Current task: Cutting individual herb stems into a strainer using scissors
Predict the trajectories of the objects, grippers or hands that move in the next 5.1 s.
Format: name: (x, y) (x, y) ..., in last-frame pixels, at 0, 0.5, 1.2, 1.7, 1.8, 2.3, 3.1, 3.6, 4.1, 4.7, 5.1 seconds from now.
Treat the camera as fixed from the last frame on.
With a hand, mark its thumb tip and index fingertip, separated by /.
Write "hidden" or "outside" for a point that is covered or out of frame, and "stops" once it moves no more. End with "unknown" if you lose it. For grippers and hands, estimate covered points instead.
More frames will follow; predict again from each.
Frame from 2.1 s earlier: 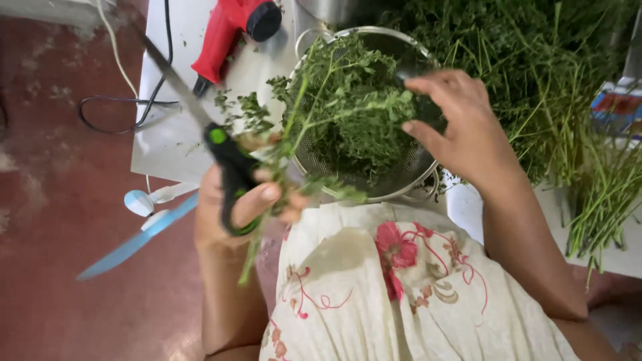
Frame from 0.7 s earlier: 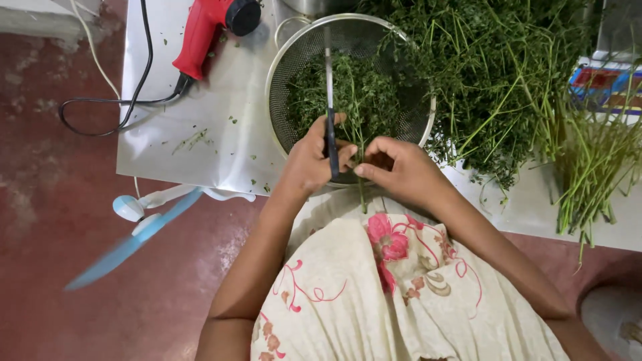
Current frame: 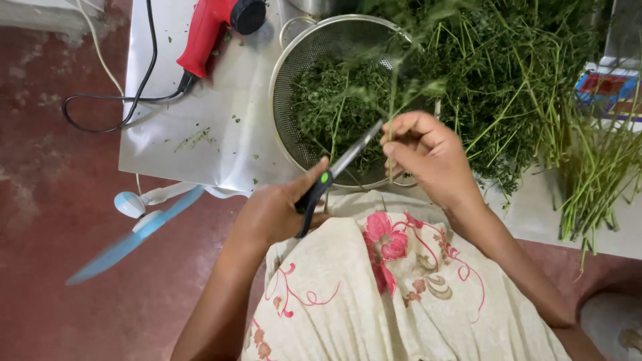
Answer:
black and green scissors: (327, 176) (334, 166) (331, 148) (337, 134) (340, 135) (329, 153) (332, 138) (337, 129) (333, 153) (346, 141) (352, 145)
green herb stem: (391, 105) (379, 104) (376, 98) (366, 99) (373, 99) (387, 95) (381, 106) (393, 125) (445, 76) (379, 105) (416, 80)
left hand: (325, 220)/(321, 162) (335, 206)/(339, 159) (334, 186)/(345, 157) (342, 179)/(359, 144) (343, 180)/(361, 150) (329, 197)/(353, 157) (335, 186)/(360, 148) (340, 169)/(353, 143) (325, 196)/(361, 169) (340, 185)/(381, 167) (352, 193)/(384, 171)
right hand: (388, 146)/(392, 128) (373, 150)/(379, 136) (377, 140)/(382, 132) (374, 159)/(378, 147) (378, 156)/(383, 145) (383, 150)/(392, 140) (394, 166)/(395, 150) (447, 166)/(437, 153) (452, 138)/(449, 122) (418, 150)/(410, 137) (428, 127)/(423, 114)

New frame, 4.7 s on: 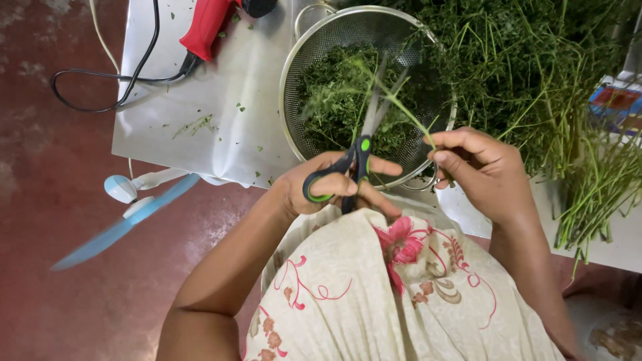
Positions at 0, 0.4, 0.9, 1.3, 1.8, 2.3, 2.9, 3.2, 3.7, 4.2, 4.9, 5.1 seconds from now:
black and green scissors: (365, 142) (370, 146) (384, 150) (369, 146) (343, 137) (311, 146) (310, 136) (322, 145) (364, 162) (382, 145) (372, 149) (377, 146)
green herb stem: (399, 105) (439, 82) (386, 82) (467, 79) (639, 163) hidden hidden hidden hidden hidden hidden hidden
green herb stem: hidden hidden hidden hidden hidden (355, 121) (353, 115) (383, 102) (394, 61) (368, 98) (420, 75) (423, 86)
left hand: (358, 189)/(397, 171) (368, 197)/(399, 175) (376, 201)/(419, 183) (373, 191)/(392, 179) (350, 185)/(372, 168) (324, 200)/(338, 156) (334, 178)/(335, 142) (346, 195)/(344, 151) (347, 182)/(395, 192) (386, 183)/(412, 176) (371, 196)/(412, 170) (378, 191)/(414, 169)
right hand: (436, 156)/(429, 141) (448, 132)/(443, 118) (421, 131)/(417, 116) (478, 123)/(479, 109) (624, 165)/outside (335, 165)/(360, 173) (356, 118)/(352, 119) (380, 100)/(382, 96) (421, 87)/(414, 82) (404, 112)/(401, 113) (453, 110)/(443, 104) (457, 117)/(447, 112)

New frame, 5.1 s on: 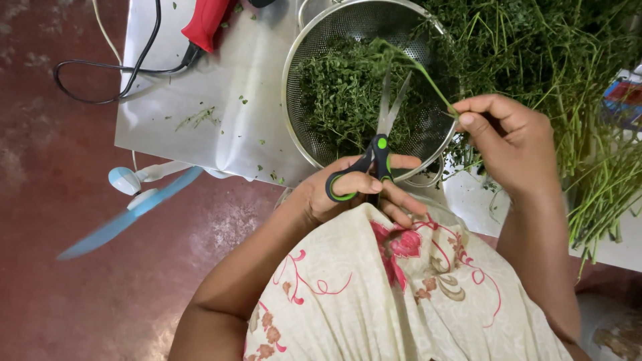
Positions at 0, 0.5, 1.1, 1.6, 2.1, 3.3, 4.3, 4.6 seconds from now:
black and green scissors: (381, 141) (388, 143) (379, 142) (375, 154) (380, 149) (364, 122) (386, 130) (363, 122)
green herb stem: (429, 80) (436, 98) (457, 92) (444, 86) (442, 84) (442, 103) (478, 119) (573, 119)
left hand: (381, 188)/(419, 166) (390, 188)/(421, 170) (388, 180)/(406, 172) (369, 201)/(403, 169) (374, 195)/(405, 168) (378, 162)/(399, 141) (394, 168)/(409, 161) (380, 162)/(394, 139)
right hand: (464, 113)/(454, 107) (483, 132)/(472, 125) (501, 131)/(493, 120) (491, 121)/(483, 112) (483, 120)/(475, 113) (485, 143)/(475, 133) (527, 155)/(514, 147) (596, 161)/(586, 158)

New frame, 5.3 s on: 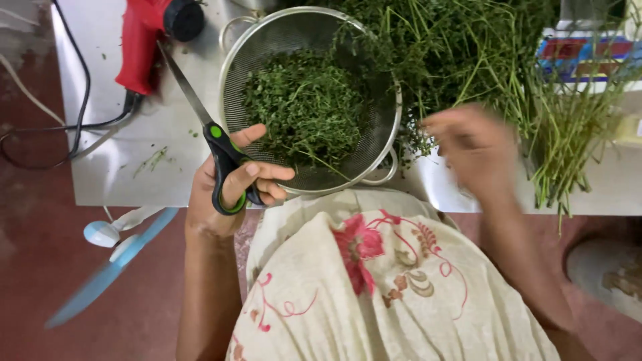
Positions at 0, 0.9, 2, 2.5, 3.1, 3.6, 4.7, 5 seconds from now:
black and green scissors: (214, 130) (285, 180) (320, 165) (317, 169) (320, 161) (314, 176) (305, 162) (291, 169)
green herb stem: hidden (343, 76) (311, 107) (313, 113) (331, 105) (356, 84) (367, 102) (365, 104)
left hand: (257, 163)/(261, 130) (299, 239)/(337, 180) (327, 216)/(362, 193) (326, 218)/(362, 175) (334, 206)/(360, 186) (315, 228)/(360, 192) (317, 209)/(341, 181) (293, 214)/(330, 178)
right hand: (433, 126)/(427, 124) (370, 103)/(372, 97) (358, 119)/(360, 123) (360, 120)/(361, 125) (378, 114)/(379, 117) (404, 97)/(406, 96) (412, 113)/(413, 110) (411, 118)/(412, 114)

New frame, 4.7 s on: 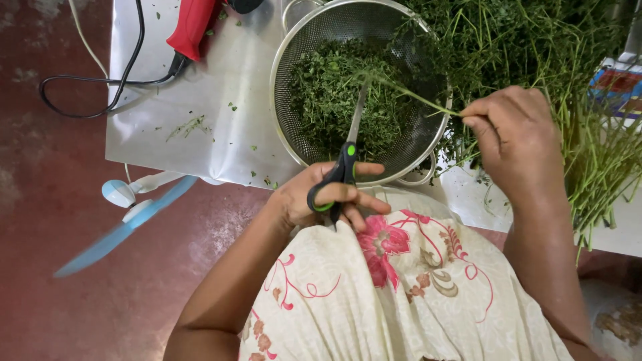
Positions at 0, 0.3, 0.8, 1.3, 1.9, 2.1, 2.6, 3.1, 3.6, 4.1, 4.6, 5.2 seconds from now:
black and green scissors: (350, 148) (341, 152) (332, 141) (280, 121) (237, 148) (224, 162) (223, 142) (223, 136) (223, 126) (235, 101) (318, 129) (415, 147)
green herb stem: (421, 99) (421, 100) (451, 121) (636, 145) hidden hidden hidden hidden hidden hidden hidden hidden
left hand: (356, 197)/(382, 174) (339, 197)/(374, 168) (343, 182)/(364, 161) (297, 160)/(316, 131) (275, 187)/(284, 150) (261, 195)/(270, 160) (263, 182)/(270, 143) (264, 168)/(270, 135) (262, 157)/(265, 129) (280, 133)/(278, 103) (364, 162)/(349, 122) (453, 185)/(426, 130)
right hand: (467, 117)/(468, 114) (466, 121)/(468, 117) (485, 147)/(487, 140) (632, 177)/(641, 173) (377, 126)/(350, 102) (408, 82)/(387, 64) (376, 144)/(370, 143) (373, 99)/(336, 78) (344, 154)/(319, 120) (392, 122)/(381, 93) (465, 125)/(451, 116) (547, 123)/(543, 126)

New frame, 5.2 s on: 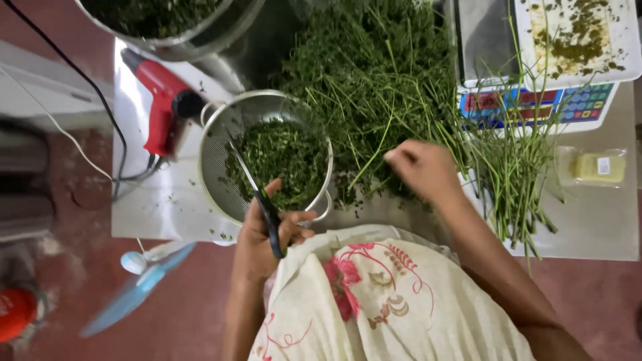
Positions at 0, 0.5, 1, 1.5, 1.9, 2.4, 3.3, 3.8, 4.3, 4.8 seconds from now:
black and green scissors: (260, 197) (254, 179) (234, 185) (268, 212) (273, 220) (272, 206) (271, 202) (265, 211) (261, 197) (265, 191)
green herb stem: (375, 155) (354, 149) (337, 136) (320, 122) (276, 152) (271, 157) (283, 140) (271, 149) (262, 167) (272, 163)
left hand: (295, 220)/(275, 182) (286, 209)/(272, 170) (265, 214)/(255, 176) (299, 260)/(276, 196) (299, 251)/(284, 205) (292, 230)/(287, 194) (287, 239)/(291, 193) (265, 248)/(300, 215) (264, 233)/(293, 198) (276, 219)/(291, 194)
right hand: (390, 156)/(394, 158) (350, 180)/(347, 181) (540, 197)/(532, 207) (328, 166)/(331, 166) (295, 180)/(296, 177) (291, 189)/(289, 185) (308, 162)/(309, 159) (304, 162)/(305, 159) (298, 179)/(298, 177) (307, 177)/(305, 177)

